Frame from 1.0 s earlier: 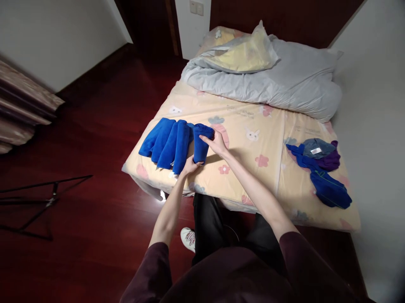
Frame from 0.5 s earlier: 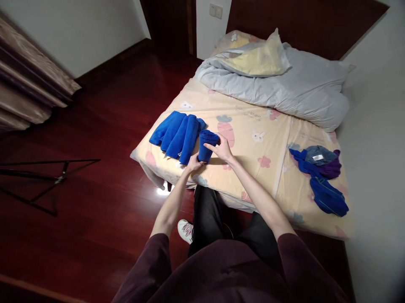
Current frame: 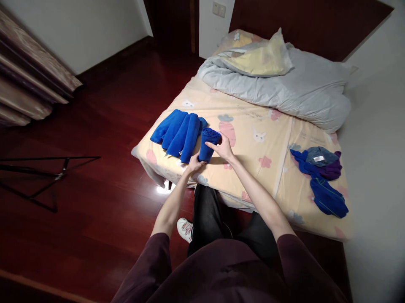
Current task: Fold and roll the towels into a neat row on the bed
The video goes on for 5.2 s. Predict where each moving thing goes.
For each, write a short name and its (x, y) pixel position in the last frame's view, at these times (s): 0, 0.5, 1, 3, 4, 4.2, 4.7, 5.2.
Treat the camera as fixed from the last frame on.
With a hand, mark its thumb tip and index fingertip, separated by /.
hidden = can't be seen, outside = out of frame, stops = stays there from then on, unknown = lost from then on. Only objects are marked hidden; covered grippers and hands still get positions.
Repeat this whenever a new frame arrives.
purple towel: (332, 170) (332, 170) (332, 170) (332, 170) outside outside (379, 200) (306, 205)
left hand: (206, 162)/(205, 155) (204, 175)/(195, 163) (222, 219)/(224, 218) (231, 212)/(232, 213) (249, 238)/(251, 238) (253, 238)/(254, 237) (284, 236)/(280, 219) (304, 224)/(288, 208)
right hand: (204, 143)/(209, 135) (218, 157)/(229, 141) (250, 220)/(247, 217) (337, 176)/(338, 174) unknown

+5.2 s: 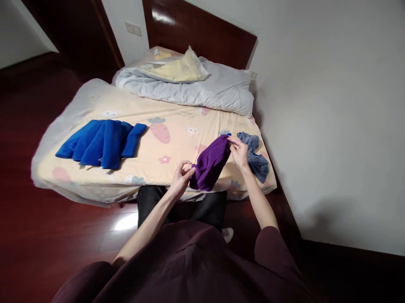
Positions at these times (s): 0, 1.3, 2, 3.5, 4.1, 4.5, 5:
purple towel: (212, 162) (193, 173) (194, 175) (133, 183) (146, 191) (150, 193) (167, 187)
left hand: (195, 169)/(191, 165) (164, 163)/(159, 173) (164, 180)/(170, 177) (21, 144)/(3, 154) (17, 170)/(15, 167) (60, 173)/(57, 170) (65, 169)/(60, 168)
right hand: (228, 142)/(225, 140) (168, 179)/(170, 170) (172, 179)/(168, 179) (238, 186)/(237, 183) (240, 186)/(240, 186) (235, 186)/(236, 185) (248, 175)/(249, 176)

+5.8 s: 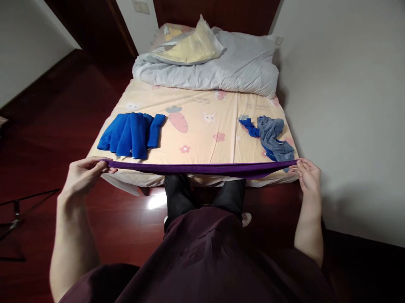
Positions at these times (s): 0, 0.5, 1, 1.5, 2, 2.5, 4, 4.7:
purple towel: (204, 169) (213, 157) (205, 126) (209, 147) stops
left hand: (111, 160)/(110, 162) (146, 118)/(145, 124) unknown
right hand: (296, 160)/(298, 160) (284, 125)/(284, 127) (285, 134)/(284, 137) (254, 165)/(256, 166) (255, 172)/(254, 172) (240, 162)/(241, 157) (226, 160)/(229, 154) (225, 160)/(228, 154)

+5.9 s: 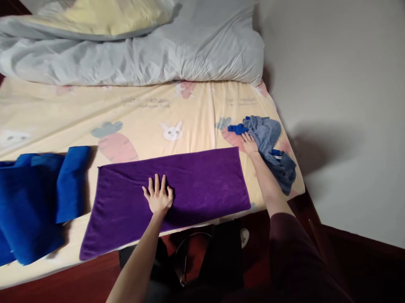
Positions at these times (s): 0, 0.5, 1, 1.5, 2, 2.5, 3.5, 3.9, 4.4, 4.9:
left hand: (170, 187)/(164, 174) (169, 188)/(164, 174) (169, 188)/(164, 174) (170, 188)/(165, 174) (170, 187)/(165, 175) (170, 187)/(164, 175) (134, 256)/(122, 243) (142, 266)/(140, 249) (100, 247)/(89, 238) (136, 274)/(128, 262)
right hand: (243, 143)/(239, 136) (231, 148)/(231, 146) (198, 173)/(196, 162) (220, 162)/(222, 152) (228, 161)/(232, 152) (225, 152)/(231, 145) (236, 224)/(243, 210) (227, 242)/(232, 224) (221, 235)/(222, 222) (220, 235)/(220, 223)

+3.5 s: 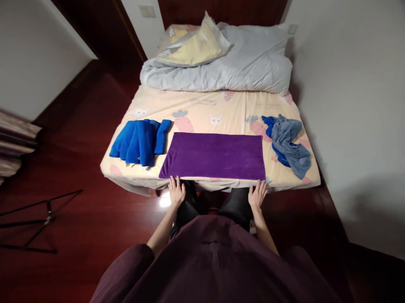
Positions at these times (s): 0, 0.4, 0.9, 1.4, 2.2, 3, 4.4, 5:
left hand: (183, 185)/(178, 177) (187, 193)/(186, 184) (169, 173)/(164, 168) (182, 198)/(176, 193) (188, 200)/(182, 193) (212, 178)/(214, 179) (215, 178)/(218, 175) (216, 178)/(220, 178)
right hand: (252, 187)/(259, 181) (243, 197)/(248, 189) (238, 195)/(240, 189) (238, 195)/(239, 190) (238, 197)/(237, 193) (224, 154)/(221, 154) (215, 130)/(215, 130) (215, 121)/(216, 122)

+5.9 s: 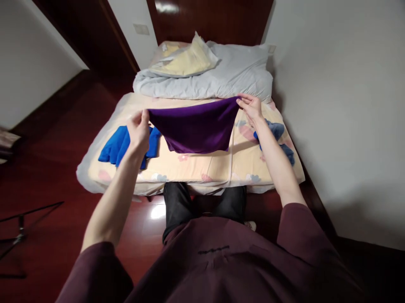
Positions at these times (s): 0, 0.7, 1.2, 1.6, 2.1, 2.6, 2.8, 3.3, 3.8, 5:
purple towel: (196, 126) (203, 114) (208, 112) (209, 118) (210, 148) (205, 123) (203, 113) (204, 153) (204, 155) (203, 158)
left hand: (145, 108)/(150, 118) (141, 49)/(143, 74) (149, 59)/(139, 53) (150, 76)/(142, 62) (155, 110)/(152, 106) unknown
right hand: (235, 97)/(235, 95) (258, 91)/(260, 91) (268, 98)/(272, 96) (274, 105)/(276, 104) (276, 128)/(283, 129) (247, 105)/(257, 107) (244, 118)/(252, 118) (226, 172)/(232, 171) (229, 172)/(236, 173) (222, 142)/(225, 142)

